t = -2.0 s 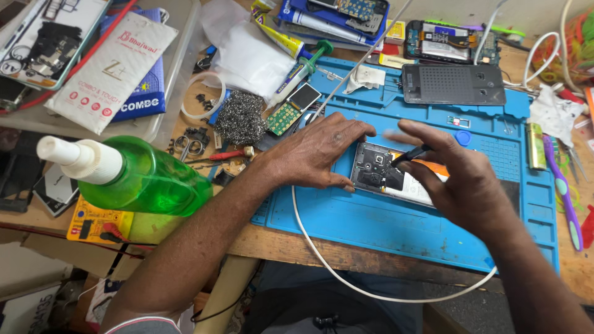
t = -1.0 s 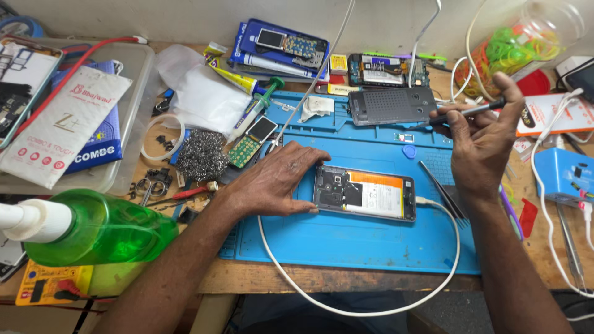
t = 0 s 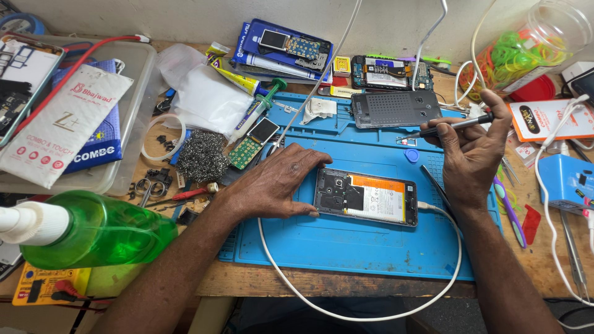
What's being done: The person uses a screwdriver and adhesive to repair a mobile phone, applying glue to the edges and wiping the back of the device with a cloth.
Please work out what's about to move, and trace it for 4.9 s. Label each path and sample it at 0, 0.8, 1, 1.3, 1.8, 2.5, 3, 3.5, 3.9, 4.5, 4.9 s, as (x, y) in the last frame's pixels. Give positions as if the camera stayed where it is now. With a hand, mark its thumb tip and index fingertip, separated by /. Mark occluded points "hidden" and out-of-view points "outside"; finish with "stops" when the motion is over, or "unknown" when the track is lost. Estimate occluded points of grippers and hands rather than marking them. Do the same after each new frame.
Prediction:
precision screwdriver: (447, 128) (372, 174) (368, 174) (366, 173) (367, 175) (374, 184) (371, 189) (352, 191) (349, 192) (345, 197) (348, 192)
opened smartphone with orange and white battery: (366, 197) (356, 196) stops
left hand: (313, 222)/(327, 162) (311, 221)/(330, 164) (305, 211)/(325, 178) (305, 206)/(324, 201) (304, 227)/(327, 211) (303, 215)/(314, 190) (309, 223)/(317, 171) (318, 219)/(327, 156) (314, 218)/(322, 159) stops
right hand: (440, 123)/(479, 100) (365, 167)/(380, 139) (361, 169)/(376, 140) (360, 168)/(375, 140) (360, 171)/(375, 142) (360, 184)/(383, 154) (354, 194)/(373, 165) (336, 205)/(335, 170) (336, 209)/(335, 173) (341, 211)/(334, 172) (333, 211)/(334, 166)

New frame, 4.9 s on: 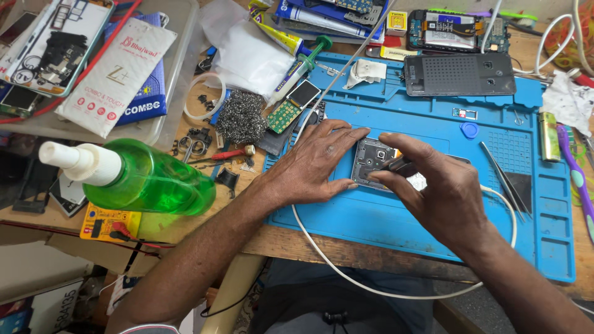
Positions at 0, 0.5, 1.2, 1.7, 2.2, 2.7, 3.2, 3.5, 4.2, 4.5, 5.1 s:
precision screwdriver: (397, 164) (543, 89) (521, 96) (529, 141) (522, 153) (518, 155) stops
opened smartphone with orange and white battery: (401, 170) (402, 174) (404, 172) (401, 170) (401, 169) (401, 169) (400, 169) (401, 169) (401, 170) (402, 170) (416, 176)
left hand: (352, 188)/(364, 127) (349, 191)/(362, 127) (351, 192)/(362, 131) (347, 189)/(361, 125) (347, 189)/(360, 127) (347, 190)/(359, 127) (347, 190)/(358, 128) (348, 191)/(358, 127) (346, 190)/(357, 128) (348, 191)/(360, 127) (436, 193)/(458, 166)
right hand: (377, 183)/(385, 134) (531, 87)/(591, 55) (511, 94)/(560, 58) (529, 133)/(573, 110) (519, 148)/(558, 123) (521, 149)/(558, 123) (521, 149)/(561, 122) (522, 149)/(561, 123) (521, 151)/(562, 125) (520, 152)/(562, 125) (511, 154)/(559, 126)

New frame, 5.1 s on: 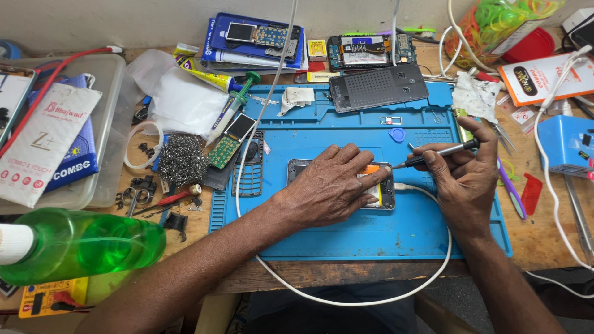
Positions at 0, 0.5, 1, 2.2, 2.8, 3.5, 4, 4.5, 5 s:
precision screwdriver: (436, 155) (444, 154) (441, 158) (440, 164) (403, 155) (418, 157) (406, 150) (407, 152) (409, 155)
left hand: (374, 200)/(388, 172) (370, 200)/(384, 171) (364, 210)/(371, 170) (363, 209)/(375, 170) (367, 217)/(373, 171) stops
right hand: (428, 153)/(459, 122) (435, 150)/(470, 126) (432, 156)/(466, 129) (419, 163)/(451, 137) (391, 169)/(395, 128) (393, 161)/(411, 123) (392, 161)/(407, 120) (394, 161)/(410, 118) (399, 165)/(415, 125)

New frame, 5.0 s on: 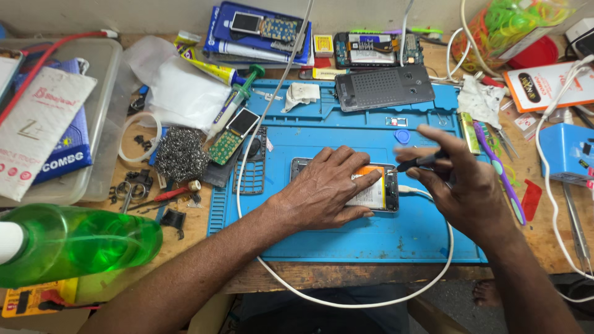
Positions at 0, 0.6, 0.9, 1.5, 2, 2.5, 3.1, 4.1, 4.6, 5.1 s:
precision screwdriver: (420, 161) (419, 159) (472, 140) (433, 112) (453, 138) (451, 151) (449, 152) (421, 161) (425, 160) (426, 159)
right hand: (408, 170)/(427, 130) (399, 171)/(416, 130) (435, 144)/(477, 107) (424, 111)/(455, 79) (448, 133)/(484, 107) (446, 147)/(479, 119) (445, 147)/(478, 119) (413, 168)/(423, 129) (419, 162)/(433, 126) (411, 168)/(430, 131)

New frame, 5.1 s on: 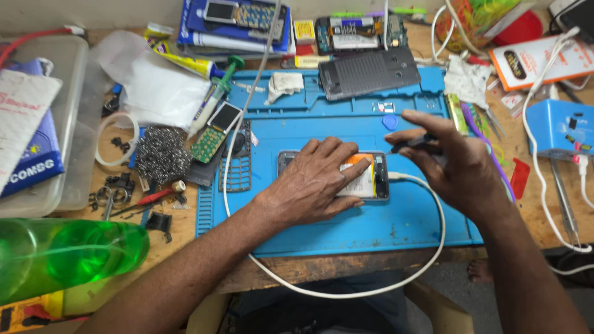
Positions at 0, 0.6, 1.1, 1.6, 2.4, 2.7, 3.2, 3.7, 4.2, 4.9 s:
precision screwdriver: (414, 142) (421, 132) (423, 134) (419, 141) (422, 95) (434, 90) (435, 141) (450, 185) (443, 182) (332, 151)
opened smartphone with orange and white battery: (350, 176) (349, 177) (350, 178) (350, 181) (329, 186) (329, 186) (333, 188) (340, 187) (338, 188) (326, 185)
left hand: (356, 206)/(366, 159) (358, 207)/(368, 160) (359, 209)/(367, 162) (358, 210)/(367, 165) (345, 159)/(344, 125) (316, 140)/(313, 127) (290, 214)/(287, 146) (295, 211)/(298, 146) (295, 214)/(297, 146) (294, 214)/(287, 140)
right hand: (400, 152)/(417, 112) (396, 138)/(420, 102) (401, 144)/(424, 104) (404, 149)/(423, 113) (409, 96)/(442, 59) (418, 93)/(460, 55) (422, 145)/(474, 107) (433, 181)/(433, 178) (428, 180)/(427, 180) (320, 158)/(334, 119)

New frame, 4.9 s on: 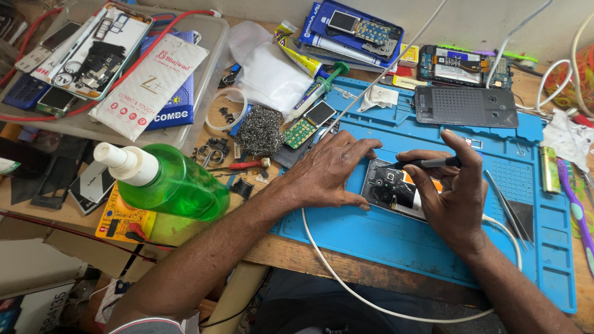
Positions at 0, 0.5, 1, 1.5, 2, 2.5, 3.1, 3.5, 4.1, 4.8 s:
precision screwdriver: (427, 163) (424, 164) (424, 165) (407, 158) (408, 146) (408, 146) (401, 153) (407, 145) (579, 178) outside
opened smartphone with orange and white battery: (412, 193) (412, 191) (411, 191) (411, 192) (412, 193) (412, 194) (415, 196) (416, 198) (436, 197) (452, 186)
white charging cable: (332, 273) (332, 273) (332, 273) (332, 273) (332, 273) (332, 273) (332, 273) (332, 273) (336, 275) (311, 317)
left hand: (365, 214)/(378, 144) (365, 213)/(377, 144) (366, 213)/(379, 144) (366, 212)/(379, 145) (363, 211)/(377, 144) (366, 208)/(380, 141) (364, 209)/(379, 142) (364, 211)/(379, 143) (369, 199)/(401, 147) (437, 158)/(452, 135)
right hand: (410, 167)/(443, 134) (407, 171)/(439, 138) (405, 174)/(438, 140) (395, 171)/(409, 129) (387, 155)/(393, 119) (383, 153)/(392, 115) (389, 164)/(386, 119) (389, 154)/(397, 119) (563, 187)/outside (435, 203)/(420, 195)

